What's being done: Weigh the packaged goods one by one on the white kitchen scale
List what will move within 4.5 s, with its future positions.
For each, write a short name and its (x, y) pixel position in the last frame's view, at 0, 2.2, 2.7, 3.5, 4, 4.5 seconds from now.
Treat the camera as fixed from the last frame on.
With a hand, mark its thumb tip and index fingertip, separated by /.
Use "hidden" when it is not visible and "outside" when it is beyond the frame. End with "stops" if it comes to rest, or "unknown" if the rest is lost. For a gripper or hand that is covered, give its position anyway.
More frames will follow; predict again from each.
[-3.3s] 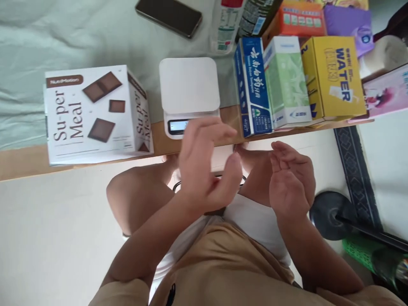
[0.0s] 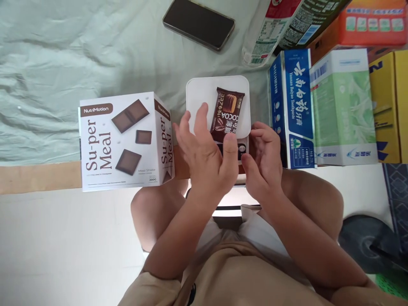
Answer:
brown cocoa snack packet: (227, 114) (183, 149) (185, 142) stops
right hand: (244, 157)/(249, 131) (185, 199)/(183, 158) (180, 205)/(183, 163) outside (400, 156)/outside (387, 161)/outside

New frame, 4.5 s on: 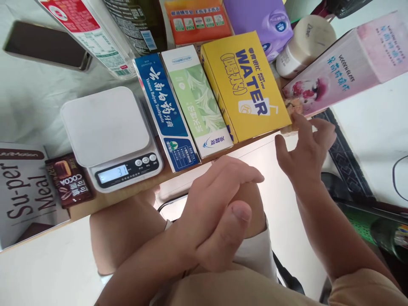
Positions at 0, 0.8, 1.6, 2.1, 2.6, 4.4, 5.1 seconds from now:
pastry in clear wrapper: (295, 108) (26, 151) (16, 162) (16, 162) (44, 153) (41, 192) (52, 182)
right hand: (275, 138)/(290, 116) (70, 212)/(78, 177) (46, 187)/(49, 146) (37, 173)/(48, 136) (63, 177)/(74, 143) outside/(28, 202) outside/(7, 208)

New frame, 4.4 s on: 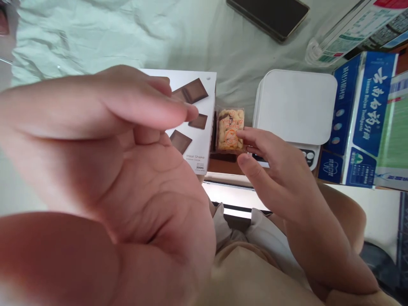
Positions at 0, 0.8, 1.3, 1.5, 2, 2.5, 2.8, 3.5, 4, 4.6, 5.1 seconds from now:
yellow soap packet: hidden hidden hidden hidden outside hidden (359, 96) (298, 116) stops
right hand: (237, 155)/(234, 135) (269, 160)/(260, 137) outside outside outside unknown

